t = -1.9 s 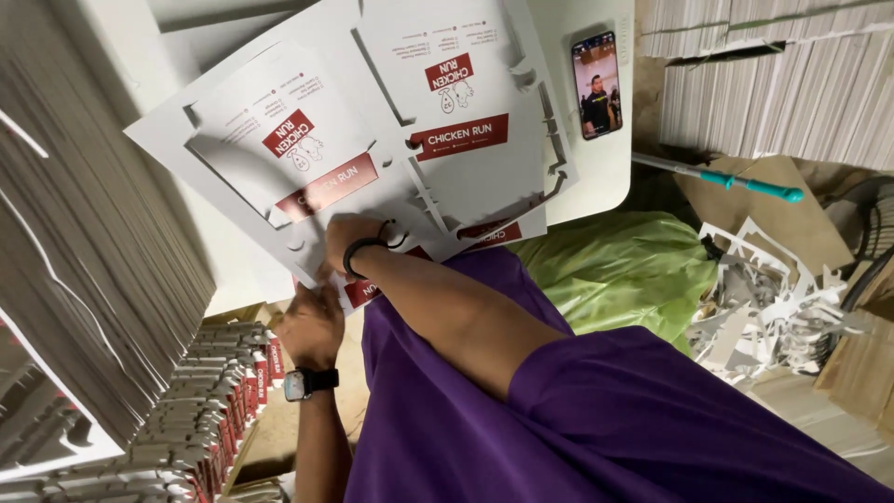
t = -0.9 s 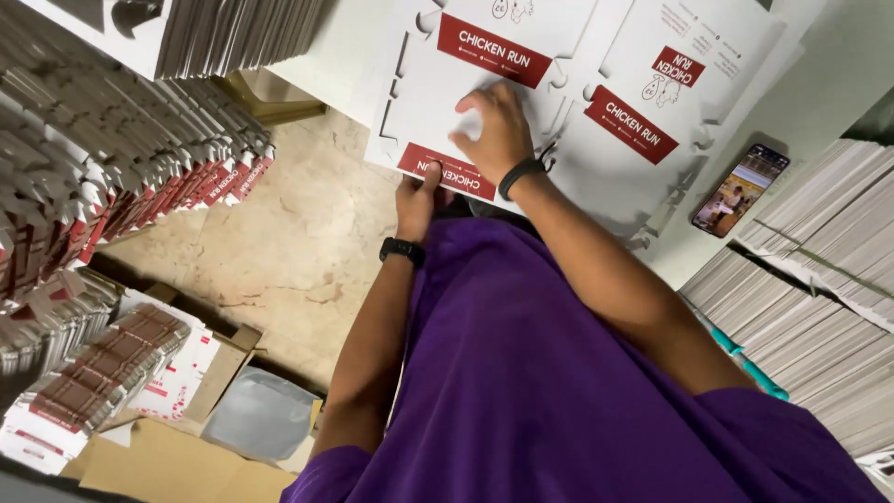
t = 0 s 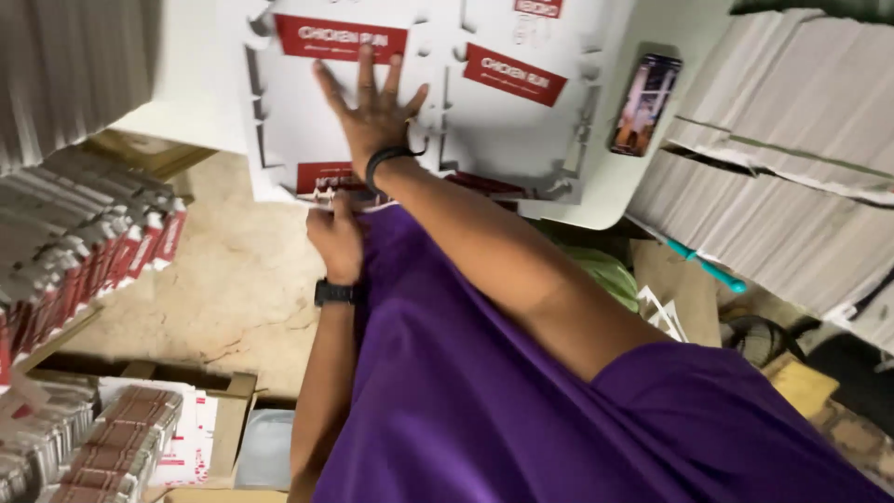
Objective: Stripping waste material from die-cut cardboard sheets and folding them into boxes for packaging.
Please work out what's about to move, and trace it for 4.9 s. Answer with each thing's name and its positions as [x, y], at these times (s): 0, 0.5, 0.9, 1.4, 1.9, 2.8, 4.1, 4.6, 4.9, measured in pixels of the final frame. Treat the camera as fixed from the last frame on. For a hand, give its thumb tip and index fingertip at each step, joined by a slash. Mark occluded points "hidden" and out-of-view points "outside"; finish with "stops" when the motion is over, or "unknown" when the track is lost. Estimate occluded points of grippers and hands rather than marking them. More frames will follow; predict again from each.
left hand: [339, 202]/[353, 220] [307, 184]/[314, 183] [305, 196]/[318, 210] [313, 197]/[308, 219] [285, 168]/[272, 194] [282, 170]/[273, 199] [406, 187]/[446, 83] [399, 175]/[434, 83] [394, 172]/[437, 80]
right hand: [378, 148]/[317, 74] [305, 180]/[301, 75] [289, 191]/[284, 79] [287, 192]/[286, 83] [295, 184]/[284, 87] [373, 119]/[384, 104] [447, 182]/[406, 213] [436, 178]/[407, 212] [438, 169]/[412, 194]

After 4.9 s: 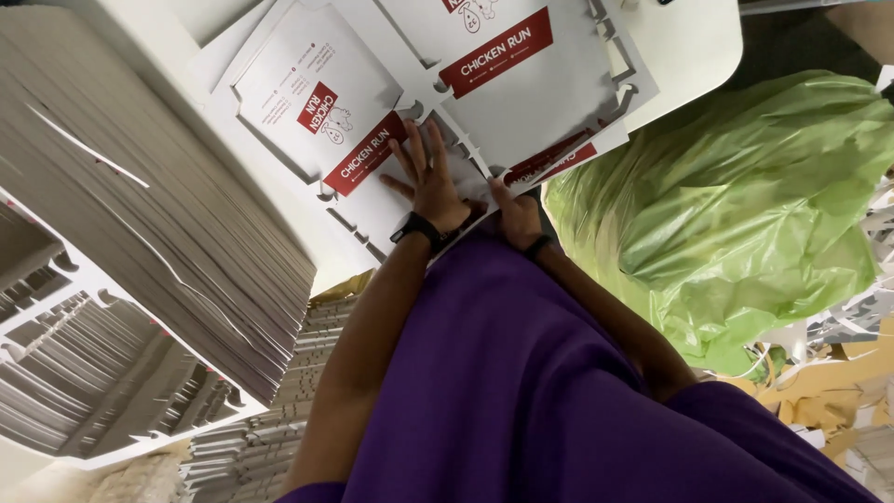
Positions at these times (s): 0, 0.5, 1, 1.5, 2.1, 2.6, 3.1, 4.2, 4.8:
left hand: [458, 207]/[430, 120] [461, 204]/[429, 120] [472, 206]/[427, 128] [336, 214]/[314, 180] [339, 208]/[318, 182] [332, 218]/[317, 185] [315, 235]/[307, 177] [311, 221]/[301, 185] [314, 222]/[305, 186]
right hand: [491, 175]/[491, 204] [483, 188]/[503, 202] [501, 188]/[512, 226] [501, 184]/[507, 229] [514, 223]/[521, 222] [581, 119]/[585, 109] outside outside outside

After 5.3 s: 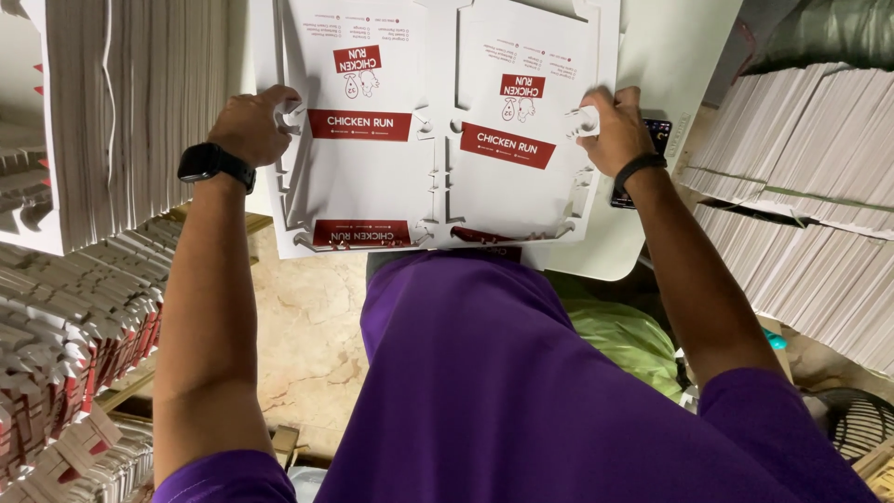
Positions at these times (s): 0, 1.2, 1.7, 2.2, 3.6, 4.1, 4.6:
white cardboard waste frame bundle: [440, 126] [440, 123] [439, 124] [435, 118] [400, 134] [411, 109] [385, 192]
thin white cardboard waste strip: hidden hidden hidden hidden outside [632, 21] [602, 108]
left hand: [280, 131]/[297, 102] [277, 136]/[299, 105] [268, 133]/[292, 100] [257, 110]/[283, 72] [72, 106]/[30, 156] unknown
right hand: [583, 143]/[586, 108] [574, 153]/[576, 107] [586, 147]/[578, 115] [611, 126]/[597, 83] [647, 153]/[654, 86] [706, 192]/[733, 112] [657, 211]/[661, 132]

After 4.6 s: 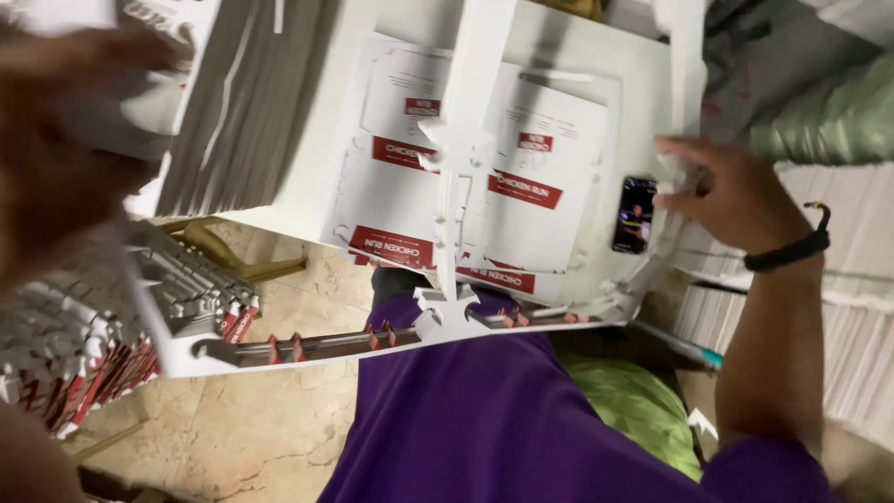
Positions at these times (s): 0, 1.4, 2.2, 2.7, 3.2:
white cardboard waste frame bundle: [461, 147] outside outside outside outside
left hand: [141, 149]/[184, 84] outside [5, 134]/outside outside [28, 139]/outside
right hand: [660, 202]/[657, 144] outside outside outside outside

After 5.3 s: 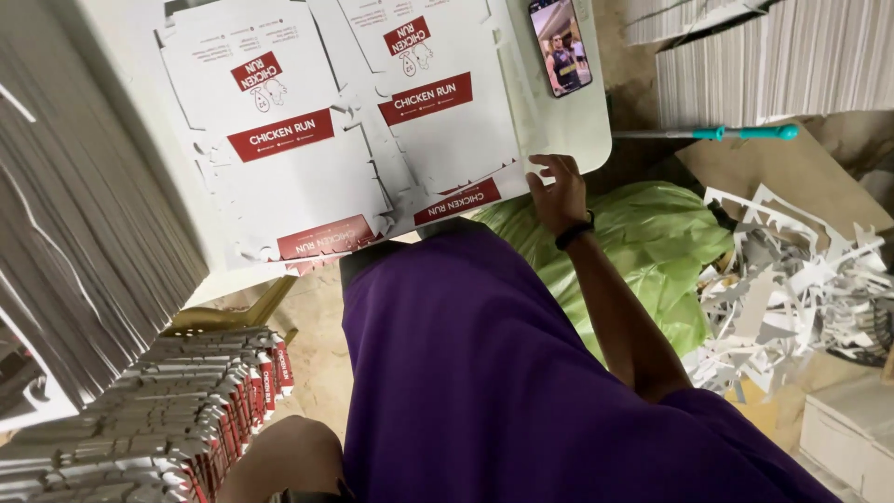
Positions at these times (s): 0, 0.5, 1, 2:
thin white cardboard waste strip: [511, 98] [516, 82] [513, 89] [556, 43]
right hand: [531, 177]/[531, 161] [525, 148]/[535, 124] [528, 144]/[542, 113] [574, 79]/[582, 52]

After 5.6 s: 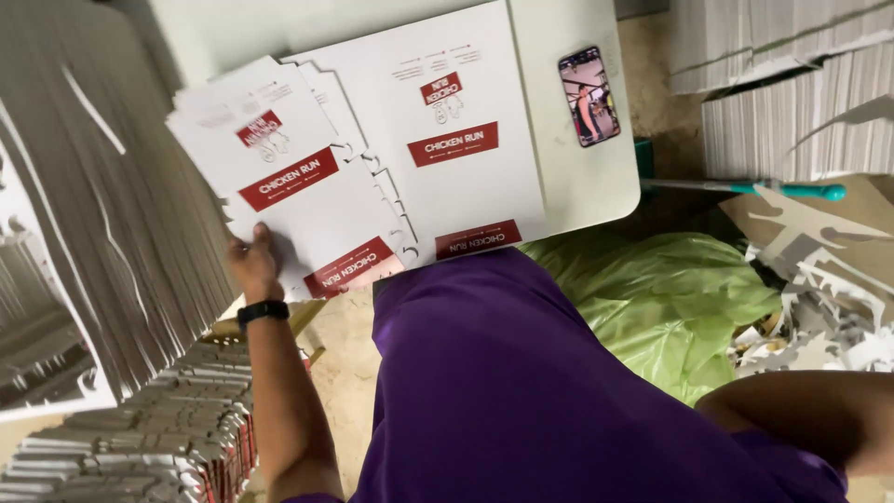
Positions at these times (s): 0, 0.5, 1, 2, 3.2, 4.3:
stack of Chicken Run box blanks: [289, 179] [297, 181] [304, 179] [317, 181] [137, 467] outside
thin white cardboard waste strip: hidden hidden [763, 406] [748, 383] hidden hidden
left hand: [262, 216]/[249, 225] [285, 235]/[248, 231] [286, 229]/[270, 230] [282, 223]/[265, 213] outside outside

